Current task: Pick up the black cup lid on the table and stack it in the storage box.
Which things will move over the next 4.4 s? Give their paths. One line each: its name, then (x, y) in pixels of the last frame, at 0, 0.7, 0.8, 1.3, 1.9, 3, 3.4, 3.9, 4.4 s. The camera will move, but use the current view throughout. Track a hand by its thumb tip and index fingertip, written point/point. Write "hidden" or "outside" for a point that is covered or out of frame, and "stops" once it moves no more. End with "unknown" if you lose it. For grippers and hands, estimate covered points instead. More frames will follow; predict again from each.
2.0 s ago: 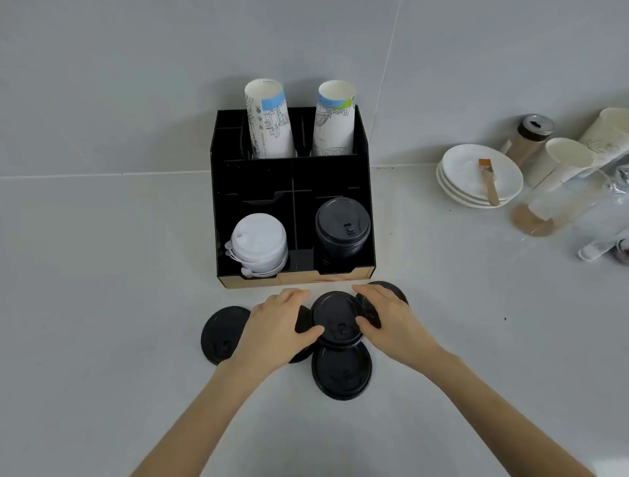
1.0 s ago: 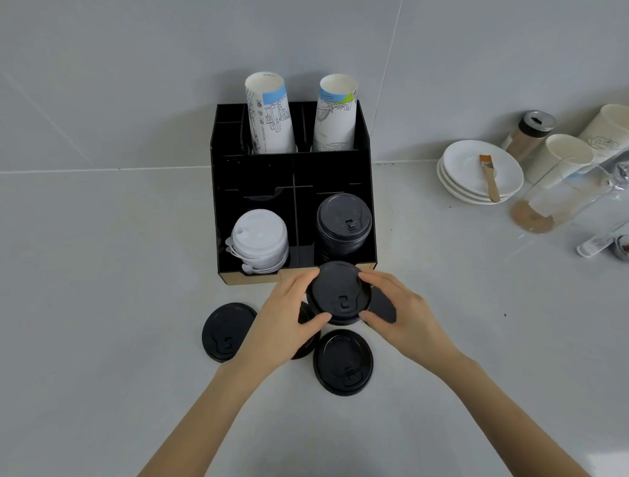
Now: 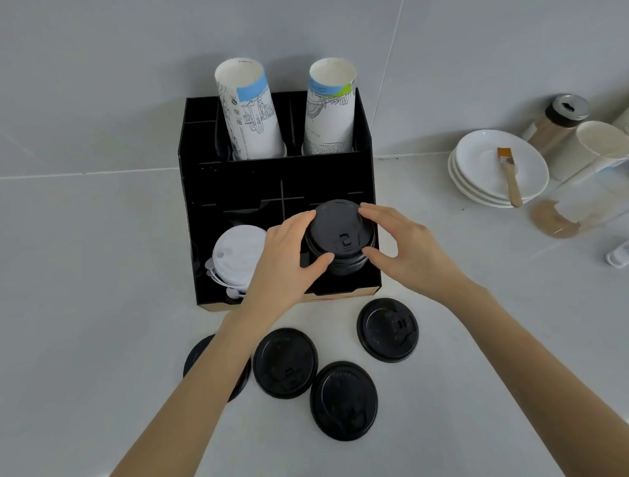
black cup lid: (344, 400) (344, 400) (344, 400) (344, 400) (344, 398) (347, 371) (347, 315) (345, 232) (343, 231)
left hand: (330, 251)/(315, 208) (335, 254)/(320, 210) (334, 255)/(319, 209) (316, 302)/(306, 255) (335, 412)/(328, 358) (338, 401)/(331, 343) (337, 342)/(331, 287) (334, 253)/(325, 207) (332, 250)/(326, 211)
right hand: (366, 245)/(358, 204) (366, 249)/(363, 210) (367, 250)/(365, 210) (376, 298)/(371, 254) (368, 399)/(354, 349) (367, 400)/(356, 348) (368, 342)/(356, 291) (364, 253)/(352, 202) (361, 249)/(350, 210)

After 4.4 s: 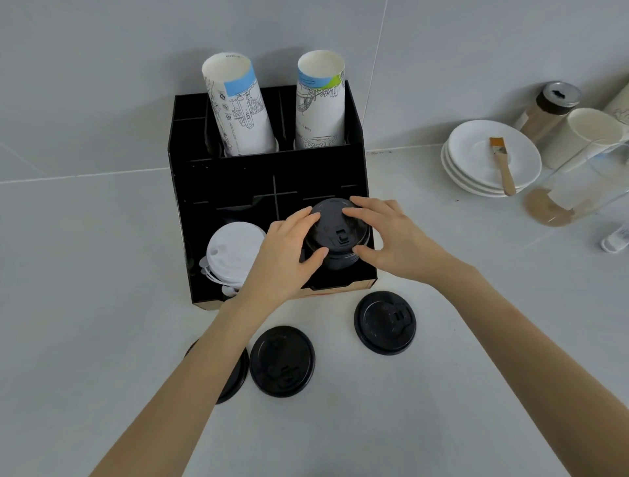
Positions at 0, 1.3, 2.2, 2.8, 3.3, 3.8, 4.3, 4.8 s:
black cup lid: (385, 322) (385, 322) (357, 338) (351, 341) (344, 315) (341, 255) (337, 220) (338, 220)
left hand: (326, 244)/(319, 204) (361, 330)/(362, 293) (365, 368)/(351, 308) (355, 363)/(344, 305) (340, 342)/(323, 282) (332, 278)/(319, 228) (327, 240)/(319, 200) (328, 240)/(319, 203)
right hand: (355, 242)/(343, 203) (408, 317)/(401, 279) (388, 354)/(378, 319) (371, 362)/(367, 315) (365, 340)/(363, 292) (364, 278)/(363, 237) (356, 240)/(357, 209) (354, 241)/(358, 205)

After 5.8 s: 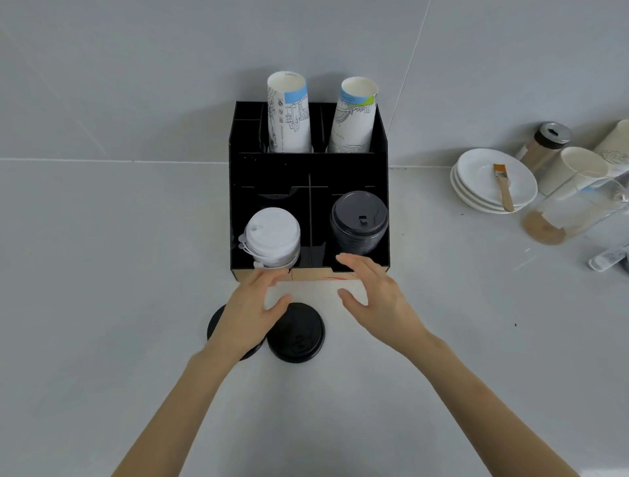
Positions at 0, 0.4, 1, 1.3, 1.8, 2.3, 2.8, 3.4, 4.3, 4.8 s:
black cup lid: (296, 332) (296, 332) (295, 333) (299, 329) (320, 291) (351, 228) (361, 206) (361, 211) stops
left hand: (289, 293)/(290, 269) (283, 325)/(273, 295) (288, 352)/(276, 308) (295, 349)/(282, 300) (310, 307)/(301, 261) (339, 243)/(333, 203) (353, 224)/(344, 187) (355, 228)/(345, 192) (353, 228)/(345, 193) (347, 230)/(339, 195)
right hand: (339, 288)/(335, 254) (320, 328)/(314, 294) (318, 340)/(307, 302) (319, 340)/(309, 300) (339, 310)/(334, 265) (369, 247)/(368, 203) (378, 225)/(376, 188) (376, 230)/(376, 198) (374, 230)/(375, 199) (372, 229)/(372, 195)

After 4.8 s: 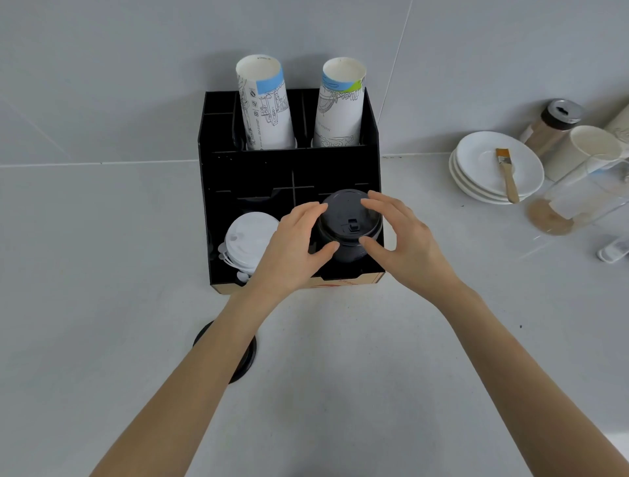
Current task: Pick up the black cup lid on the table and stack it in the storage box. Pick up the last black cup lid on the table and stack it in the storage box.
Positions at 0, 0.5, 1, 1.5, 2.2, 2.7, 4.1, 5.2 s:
black cup lid: (225, 351) (225, 351) (225, 351) (221, 351) (229, 349) (262, 323) (334, 238) (351, 200)
left hand: (336, 239)/(326, 198) (268, 276)/(260, 236) (208, 336)/(199, 297) (208, 371)/(196, 324) (214, 381)/(208, 321) (253, 343)/(239, 295) (325, 249)/(306, 208) (344, 219)/(326, 184)
right hand: (363, 236)/(362, 197) (316, 271)/(308, 232) (253, 332)/(244, 295) (238, 361)/(227, 319) (244, 362)/(233, 318) (276, 341)/(268, 298) (354, 257)/(350, 225) (368, 216)/(364, 186)

